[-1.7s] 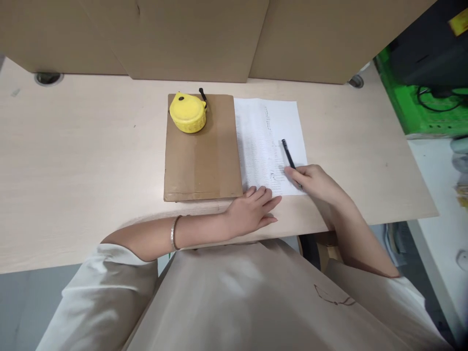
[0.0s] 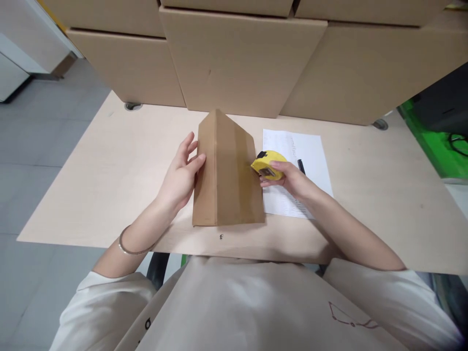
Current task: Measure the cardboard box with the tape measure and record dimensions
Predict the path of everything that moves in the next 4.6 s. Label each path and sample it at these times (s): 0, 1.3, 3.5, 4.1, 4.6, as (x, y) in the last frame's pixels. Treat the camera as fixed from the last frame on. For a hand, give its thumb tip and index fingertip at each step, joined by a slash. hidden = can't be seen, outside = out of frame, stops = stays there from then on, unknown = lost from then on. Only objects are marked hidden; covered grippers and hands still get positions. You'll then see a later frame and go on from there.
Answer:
small brown cardboard box: (228, 174) (261, 180) (246, 189) stops
yellow tape measure: (268, 165) (272, 105) (301, 132) (225, 141) (298, 148)
left hand: (204, 155)/(193, 134) (253, 134)/(248, 102) (227, 160)/(226, 137) (230, 163)/(214, 126) (229, 164)/(233, 138)
right hand: (265, 161)/(257, 165) (260, 102)/(269, 106) (306, 118)/(291, 130) (211, 140)/(233, 142) (292, 142)/(298, 149)

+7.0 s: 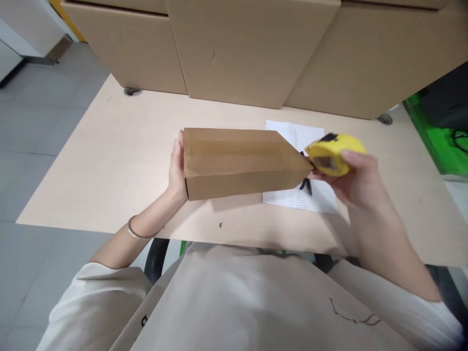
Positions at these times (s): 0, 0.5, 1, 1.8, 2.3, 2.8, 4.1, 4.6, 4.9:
small brown cardboard box: (243, 163) (244, 176) (245, 178) (244, 177) (243, 177) (243, 177) (239, 176) stops
yellow tape measure: (334, 155) (325, 199) (209, 141) (295, 144) (311, 153) (278, 154) (237, 132) stops
left hand: (176, 135)/(200, 134) (209, 167)/(203, 139) (211, 168)/(206, 140) (210, 166)/(203, 137) (209, 164)/(198, 135) (207, 168)/(189, 132) (191, 150)/(192, 146) (189, 175)/(200, 131) (193, 184)/(201, 139)
right hand: (332, 149)/(323, 144) (318, 202)/(309, 190) (187, 131)/(208, 133) (289, 135)/(291, 143) (305, 143)/(304, 151) (269, 160)/(267, 148) (300, 159)/(306, 162) (306, 166)/(300, 165) (286, 155)/(299, 165)

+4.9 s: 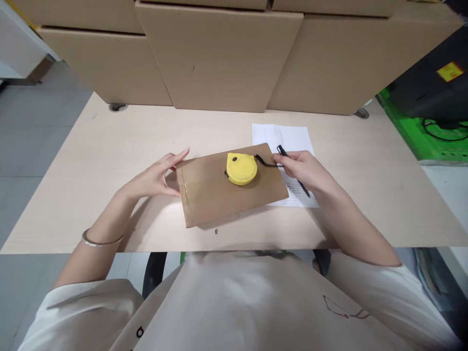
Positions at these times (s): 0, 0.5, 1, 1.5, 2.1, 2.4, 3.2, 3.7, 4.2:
small brown cardboard box: (231, 184) (227, 163) (223, 158) stops
black pen: (294, 172) (232, 112) (318, 146) (342, 155) (321, 139) stops
white printed paper sheet: (285, 165) (285, 165) (286, 163) (284, 181) (284, 191) stops
left hand: (185, 194)/(189, 148) (223, 202)/(199, 167) (283, 235)/(289, 205) (288, 266)/(281, 223) (272, 219)/(282, 207) (273, 223)/(280, 205) (274, 224)/(281, 205) (274, 223)/(280, 197) (274, 224)/(280, 196)
right hand: (272, 156)/(285, 165) (224, 122)/(230, 119) (312, 129)/(299, 151) (295, 152)/(306, 155) (281, 145)/(293, 145) (284, 147)/(298, 148) stops

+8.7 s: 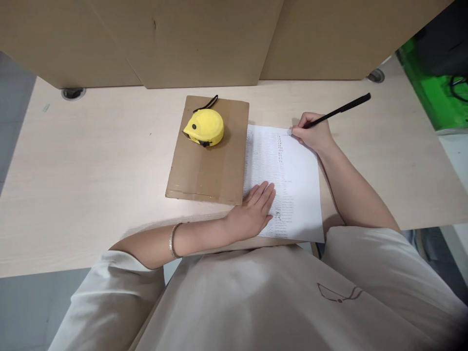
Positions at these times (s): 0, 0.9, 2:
yellow tape measure: (205, 127) (205, 127) (226, 106)
black pen: (331, 114) (304, 119) hidden
left hand: (270, 215)/(274, 191) (271, 211)/(275, 188) (170, 150)/(168, 139)
right hand: (285, 129)/(302, 131) (286, 129)/(306, 138) (218, 139)/(218, 94)

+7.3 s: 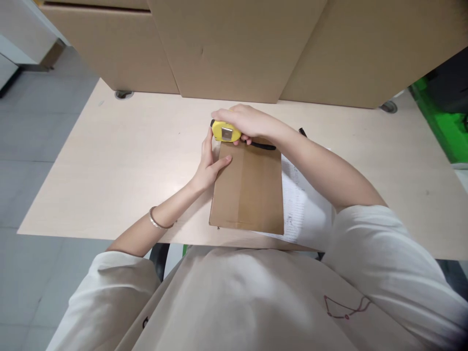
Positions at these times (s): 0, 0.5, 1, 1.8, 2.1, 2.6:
small brown cardboard box: (249, 185) (249, 181) (249, 180) (249, 182) (248, 181) (245, 174)
yellow tape measure: (226, 131) (285, 137) (300, 140) (237, 127) (234, 118) (289, 120)
left hand: (231, 157)/(215, 126) (233, 158)/(229, 130) (231, 156)/(229, 129) (231, 156)/(213, 123) (222, 159)/(207, 128) (203, 213)/(204, 190)
right hand: (211, 115)/(223, 132) (268, 128)/(279, 139) (284, 128)/(291, 143) (220, 124)/(239, 130) (220, 116)/(239, 125) (286, 103)/(282, 117)

